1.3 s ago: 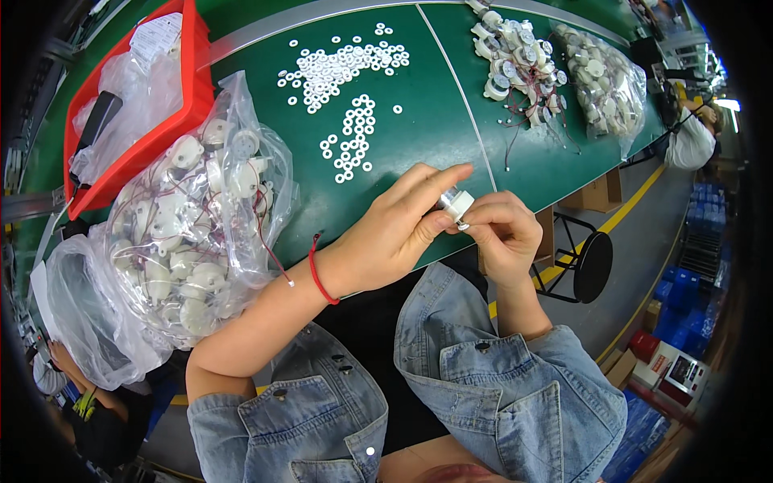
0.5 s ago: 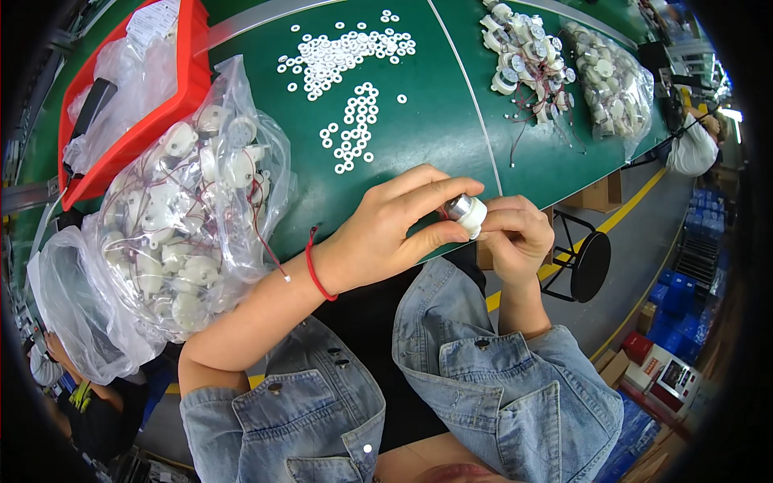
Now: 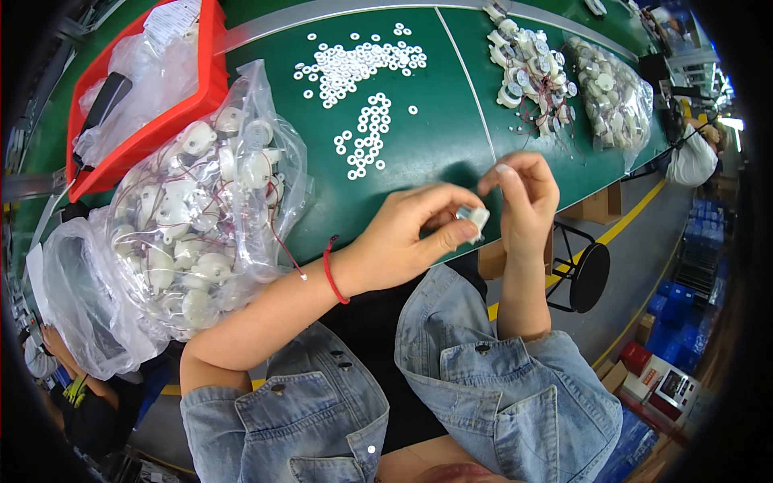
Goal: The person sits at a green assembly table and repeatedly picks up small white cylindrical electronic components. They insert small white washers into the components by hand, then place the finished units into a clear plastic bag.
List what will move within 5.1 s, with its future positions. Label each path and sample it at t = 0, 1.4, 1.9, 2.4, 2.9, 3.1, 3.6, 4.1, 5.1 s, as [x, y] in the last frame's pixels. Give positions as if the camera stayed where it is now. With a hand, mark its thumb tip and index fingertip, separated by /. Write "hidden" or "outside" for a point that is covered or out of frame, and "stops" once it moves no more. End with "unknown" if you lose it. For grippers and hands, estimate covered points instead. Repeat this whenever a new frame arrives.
white cylindrical motor with red wires: [472, 220] [478, 183] [486, 187] [477, 139] [475, 133] [468, 134] [462, 136] [460, 138] [449, 133]
left hand: [473, 230]/[477, 212] [462, 191]/[466, 224] [466, 206]/[483, 212] [466, 218]/[479, 206] [464, 209]/[476, 198] [460, 204]/[473, 189] [463, 207]/[475, 195] [463, 208]/[476, 197] [465, 210]/[475, 204]
right hand: [495, 174]/[497, 171] [466, 200]/[479, 153] [478, 196]/[487, 161] [471, 147]/[483, 127] [476, 137]/[480, 128] [472, 125]/[473, 124] [466, 123]/[474, 129] [462, 127]/[473, 134] [450, 140]/[463, 125]

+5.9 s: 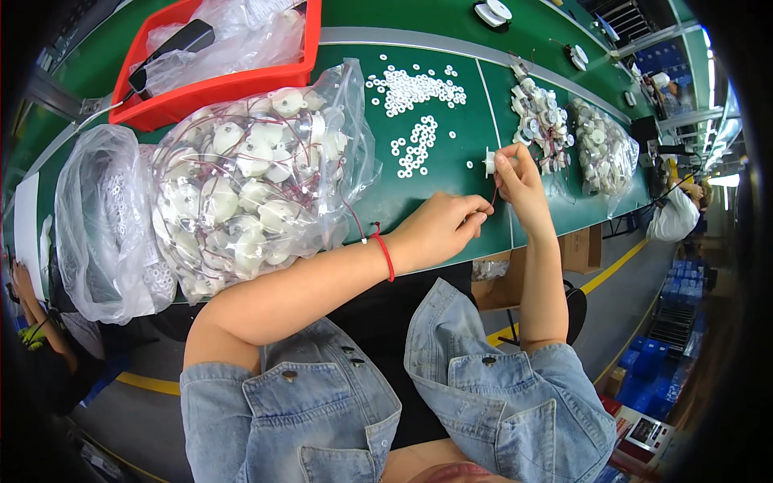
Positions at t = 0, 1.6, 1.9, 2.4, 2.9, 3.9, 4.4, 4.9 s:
white cylindrical motor with red wires: [493, 162] [448, 165] [445, 166] [444, 165] [442, 164] [432, 161] [449, 160] [509, 135]
left hand: [481, 216]/[490, 212] [471, 237]/[471, 233] [471, 235]/[472, 232] [473, 236]/[470, 236] [474, 236]/[465, 242] [476, 236]/[470, 238] [474, 233]/[471, 232] [468, 228]/[471, 230]
right hand: [496, 155]/[496, 161] [451, 167]/[453, 158] [447, 164]/[452, 157] [443, 169]/[449, 158] [443, 171]/[451, 157] [441, 172]/[439, 161] [455, 161]/[457, 156] [525, 133]/[519, 133]

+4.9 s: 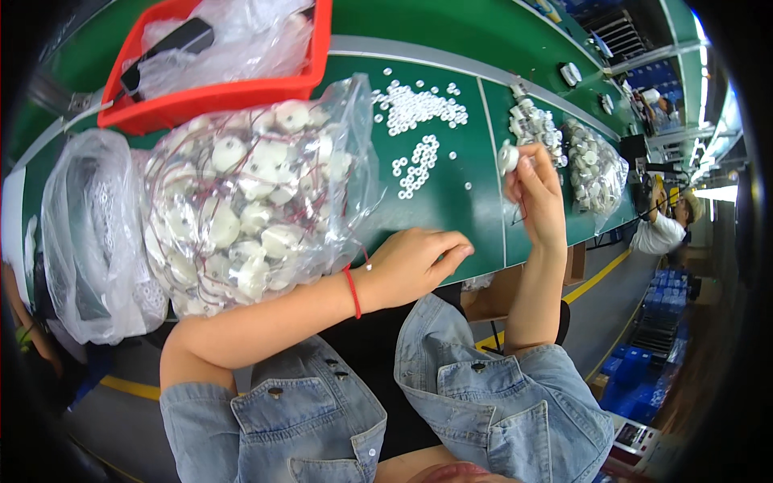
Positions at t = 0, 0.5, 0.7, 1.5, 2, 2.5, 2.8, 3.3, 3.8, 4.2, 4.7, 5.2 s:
white cylindrical motor with red wires: [508, 158] [563, 140] hidden hidden hidden hidden hidden hidden hidden hidden hidden hidden
white cylindrical motor with red wires: hidden hidden hidden [406, 162] [496, 196] [462, 225] [454, 214] [491, 188] [487, 188] [458, 175] [449, 164] [444, 165]
left hand: [466, 250]/[467, 250] [458, 253]/[461, 252] [458, 256]/[462, 253] [458, 259]/[458, 258] [458, 232]/[460, 222] [460, 241]/[461, 221] [449, 236]/[454, 204] [454, 242]/[461, 229] [453, 242]/[461, 225] [452, 235]/[458, 223] [458, 238]/[461, 228] [461, 236]/[463, 227]
right hand: [524, 157]/[517, 156] [560, 138]/[566, 135] [545, 132]/[551, 123] [397, 183]/[403, 139] [496, 216]/[491, 183] [460, 251]/[461, 212] [447, 226]/[456, 194] [495, 185]/[493, 180] [480, 195]/[493, 182] [462, 171]/[464, 167] [453, 152]/[458, 160] [447, 154]/[457, 159]

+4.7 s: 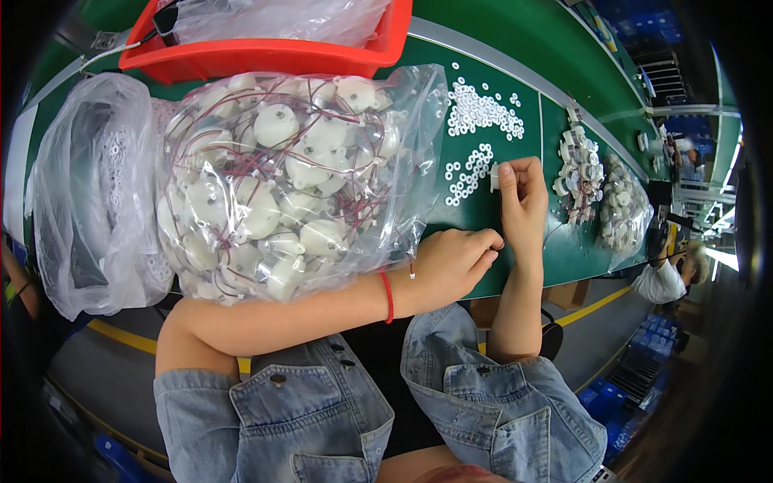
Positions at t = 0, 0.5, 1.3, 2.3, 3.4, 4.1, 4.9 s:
right hand: [503, 164]/[506, 173] [497, 165]/[504, 172] [491, 173]/[505, 167] [507, 164]/[512, 169] [496, 160]/[509, 154] [494, 164]/[506, 159] [503, 163]/[512, 163]

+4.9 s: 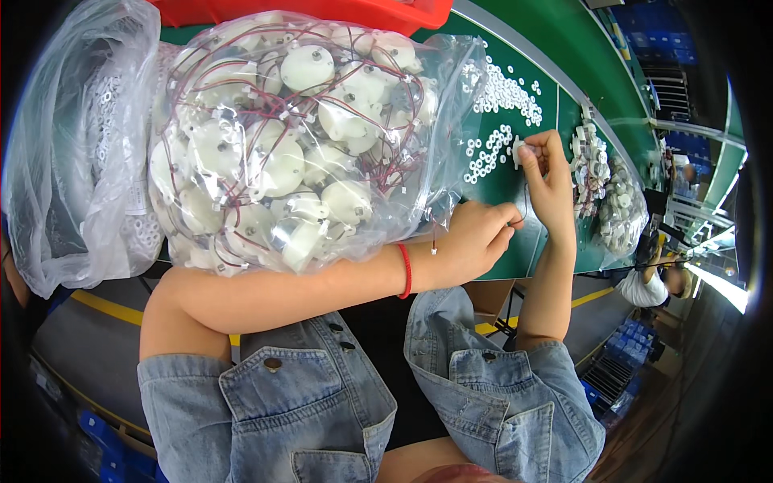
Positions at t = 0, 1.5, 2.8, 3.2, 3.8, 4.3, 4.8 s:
white cylindrical motor with red wires: [522, 152] [522, 151] [523, 133] [523, 133] [518, 133] [541, 137] [621, 186]
left hand: [512, 228]/[517, 224] [512, 230]/[517, 224] [514, 218]/[521, 213] [513, 218]/[519, 215] [513, 219]/[518, 218] [510, 223]/[516, 220] [495, 227]/[502, 221]
right hand: [519, 147]/[527, 148] [516, 158]/[527, 150] [522, 137]/[532, 130] [524, 143]/[534, 131] [522, 142]/[520, 120] [543, 144]/[547, 135] [635, 198]/[621, 184]

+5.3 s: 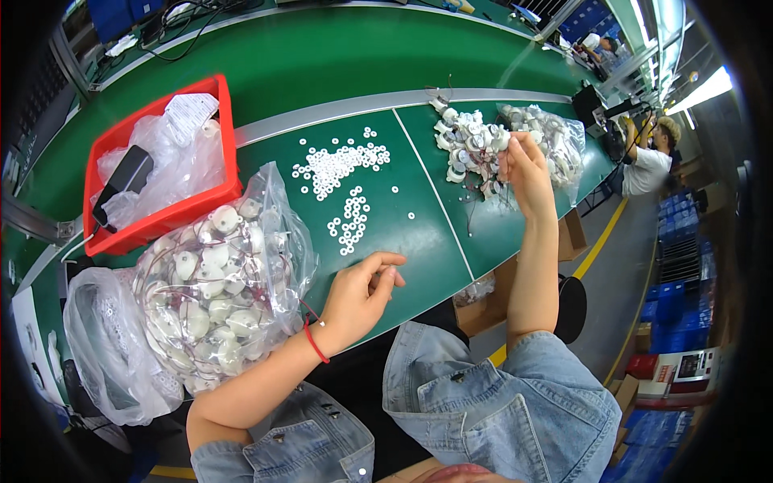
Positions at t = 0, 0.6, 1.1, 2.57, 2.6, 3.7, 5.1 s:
white cylindrical motor with red wires: hidden hidden hidden [324, 216] [323, 207] [397, 257] [395, 254]
white cylindrical motor with red wires: hidden hidden hidden hidden hidden [400, 295] [367, 276]
left hand: [392, 270]/[401, 263] [397, 275]/[405, 264] [403, 274]/[411, 268] [382, 276]/[390, 268] [384, 277]/[391, 269] [418, 301]/[422, 282] [408, 274]/[388, 242]
right hand: [513, 141]/[505, 141] [508, 136]/[506, 139] [442, 166]/[435, 154] [318, 241]/[305, 218] [320, 230]/[307, 205] [405, 277]/[388, 239] [444, 270]/[442, 272]

